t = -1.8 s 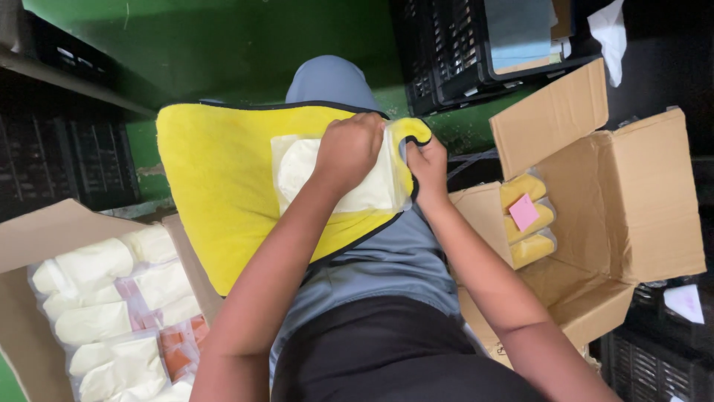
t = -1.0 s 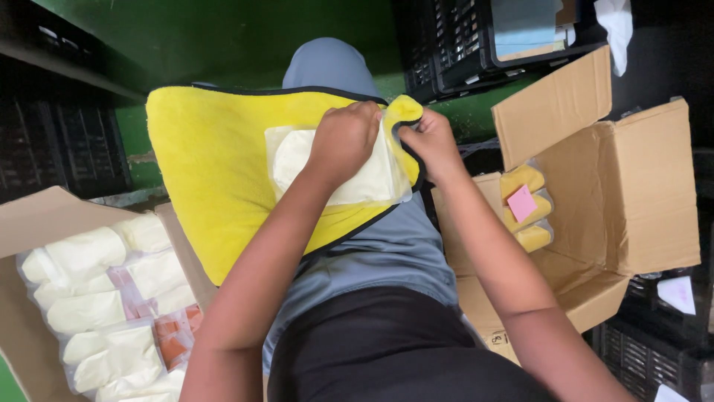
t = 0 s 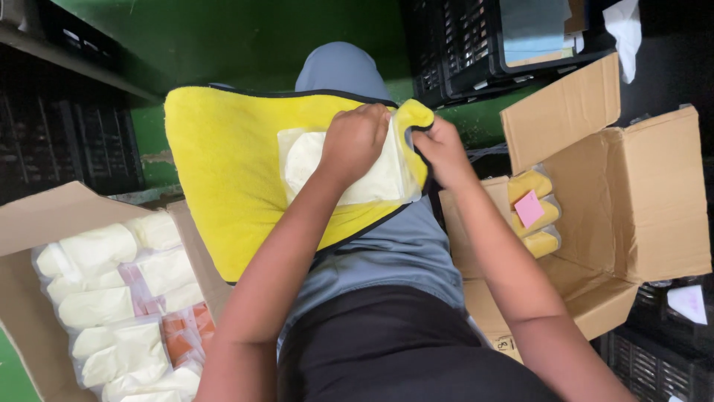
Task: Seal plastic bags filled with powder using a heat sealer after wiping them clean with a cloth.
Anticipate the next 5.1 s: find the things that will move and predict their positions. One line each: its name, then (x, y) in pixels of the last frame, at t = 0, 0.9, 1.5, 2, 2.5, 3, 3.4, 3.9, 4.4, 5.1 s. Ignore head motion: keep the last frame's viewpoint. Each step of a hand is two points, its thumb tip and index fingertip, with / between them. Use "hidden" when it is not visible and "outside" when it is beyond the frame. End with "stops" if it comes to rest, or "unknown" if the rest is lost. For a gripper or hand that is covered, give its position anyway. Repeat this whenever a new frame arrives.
yellow cloth with black trim: (257, 170) (264, 165) (269, 167) (303, 235) stops
clear pouch of cream powder: (343, 168) (343, 169) (344, 158) (345, 144) (315, 188) (348, 36) outside outside outside outside
left hand: (388, 112)/(384, 124) (393, 120)/(389, 125) (383, 105)/(383, 118) (329, 110)/(336, 110) (297, 200)/(280, 138) (358, 112)/outside outside outside outside outside
right hand: (411, 134)/(402, 123) (403, 138)/(405, 118) (408, 179)/(411, 161) (499, 163)/(501, 130) (341, 155)/(336, 159) outside unknown

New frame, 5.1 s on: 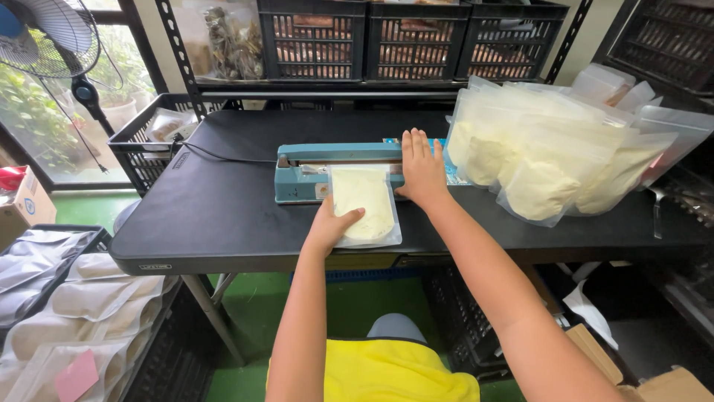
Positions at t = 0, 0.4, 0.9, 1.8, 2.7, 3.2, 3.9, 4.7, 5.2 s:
clear pouch of cream powder: (364, 204) (367, 205) (366, 204) (367, 205) (364, 204) (414, 195) (515, 179) (535, 182) (535, 182)
left hand: (371, 210)/(348, 197) (375, 210)/(350, 197) (373, 210)/(350, 197) (371, 212)/(348, 199) (369, 212)/(353, 202) (420, 215)/(400, 177) (525, 235)/(509, 199) (470, 231)/(461, 188) (253, 286)/(256, 273)
right hand: (401, 193)/(405, 134) (402, 192)/(407, 134) (402, 191)/(407, 136) (402, 191)/(407, 137) (407, 171)/(405, 106) (434, 143)/(438, 127) (535, 132)/(535, 131) (474, 183)/(483, 151) (278, 265)/(266, 239)

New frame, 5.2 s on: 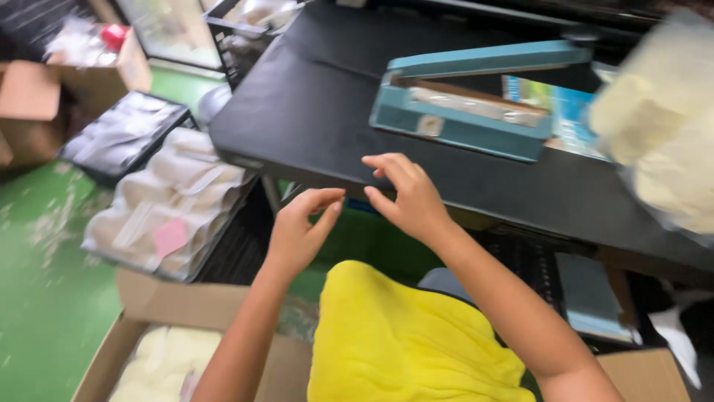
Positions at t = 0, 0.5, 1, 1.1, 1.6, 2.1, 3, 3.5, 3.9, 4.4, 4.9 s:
yellow cloth with black trim: (396, 341) (396, 341) (396, 341) (396, 341) (396, 341) (396, 341) (396, 341) (396, 341) (396, 341) (406, 366) (425, 341)
clear pouch of cream powder: hidden (235, 401) (235, 401) (235, 401) (235, 400) outside (226, 359) (279, 324) (380, 307) (400, 283) (445, 307)
left hand: (338, 206)/(344, 193) (172, 342)/(177, 334) outside outside outside outside (178, 389)/(184, 385) (230, 331)/(229, 336) (356, 305)/(351, 315) (387, 289)/(398, 296) (460, 331)/(471, 337)
right hand: (368, 192)/(364, 162) (209, 302)/(189, 277) (209, 363)/(194, 349) (214, 371)/(202, 357) (237, 381)/(226, 369) (232, 383)/(222, 373) (229, 366)/(232, 347) (313, 332)/(310, 314) (401, 325)/(389, 299) (470, 309)/(476, 307) (499, 335)/(504, 331)

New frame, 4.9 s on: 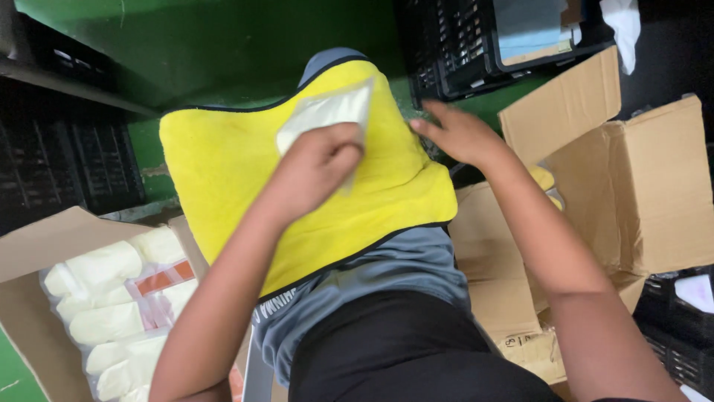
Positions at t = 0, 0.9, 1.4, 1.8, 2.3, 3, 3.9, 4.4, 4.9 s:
yellow cloth with black trim: (307, 190) (284, 175) (280, 175) (273, 182) (269, 180) stops
clear pouch of cream powder: (324, 125) (358, 150) (352, 152) (349, 158) (352, 165) (345, 163) (347, 163) (348, 157) (351, 157)
left hand: (349, 155)/(367, 155) (408, 195)/(405, 195) (410, 183)/(409, 179) (419, 188)/(410, 185) (416, 116)/(396, 120) (411, 115)/(398, 132) (411, 107)/(395, 125) (414, 109)/(394, 125) (419, 115)/(397, 130)
right hand: (412, 120)/(422, 106) (415, 186)/(403, 169) (417, 149)/(417, 165) (422, 136)/(415, 134) (420, 141)/(407, 142) (421, 141)/(413, 129) (404, 150)/(412, 133) (406, 143)/(410, 124) (412, 142)/(411, 123)

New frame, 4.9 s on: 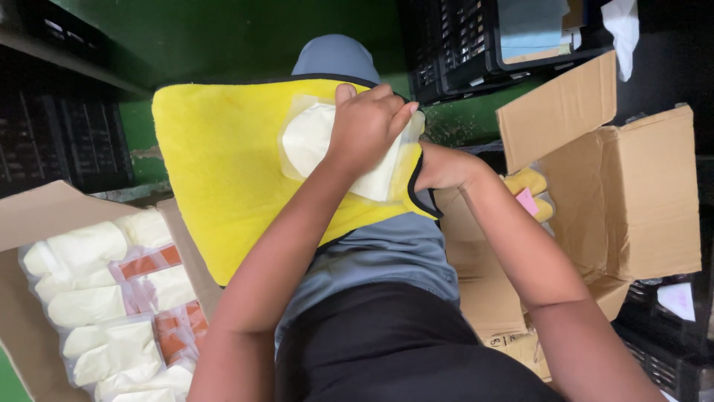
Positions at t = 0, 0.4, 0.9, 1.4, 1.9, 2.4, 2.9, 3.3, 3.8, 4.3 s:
yellow cloth with black trim: (257, 165) (256, 166) (254, 166) (255, 166) (258, 168) (316, 184) (318, 216) stops
clear pouch of cream powder: (346, 147) (342, 150) (336, 151) (336, 151) (338, 144) (335, 123) (351, 130) (319, 146) outside outside
left hand: (417, 107)/(394, 122) (412, 111)/(393, 122) (397, 108)/(388, 117) (398, 112)/(389, 117) (397, 100)/(383, 106) (360, 76)/(348, 85) (303, 128)/(312, 126) (312, 159)/(299, 131) (348, 7)/outside outside
right hand: (408, 136)/(409, 117) (419, 155)/(417, 135) (408, 140)/(400, 137) (410, 128)/(401, 120) (396, 145)/(398, 132) (431, 183)/(428, 165) (380, 162)/(374, 119) (350, 108)/(346, 109) unknown

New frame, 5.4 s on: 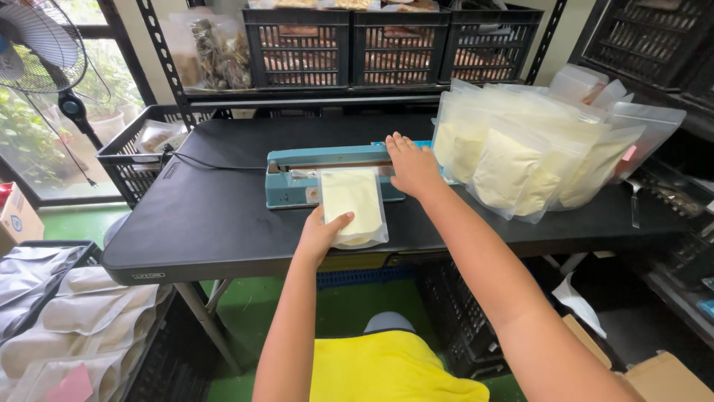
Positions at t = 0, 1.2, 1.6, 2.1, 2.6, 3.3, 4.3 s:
clear pouch of cream powder: (354, 207) (355, 206) (356, 206) (354, 206) (354, 205) (447, 186) (543, 173)
teal heat sealer lever arm: (338, 155) (338, 154) (338, 154) (335, 154) (336, 153) (327, 140) (327, 140)
left hand: (362, 214)/(341, 208) (361, 213)/(329, 201) (363, 213)/(330, 200) (362, 213)/(329, 201) (355, 209)/(340, 209) (443, 217)/(424, 188) (533, 231)/(542, 213)
right hand: (394, 178)/(389, 141) (410, 169)/(391, 141) (411, 168)/(391, 141) (410, 168)/(391, 142) (408, 158)/(391, 138) (465, 138)/(463, 137) (568, 144)/(566, 143)

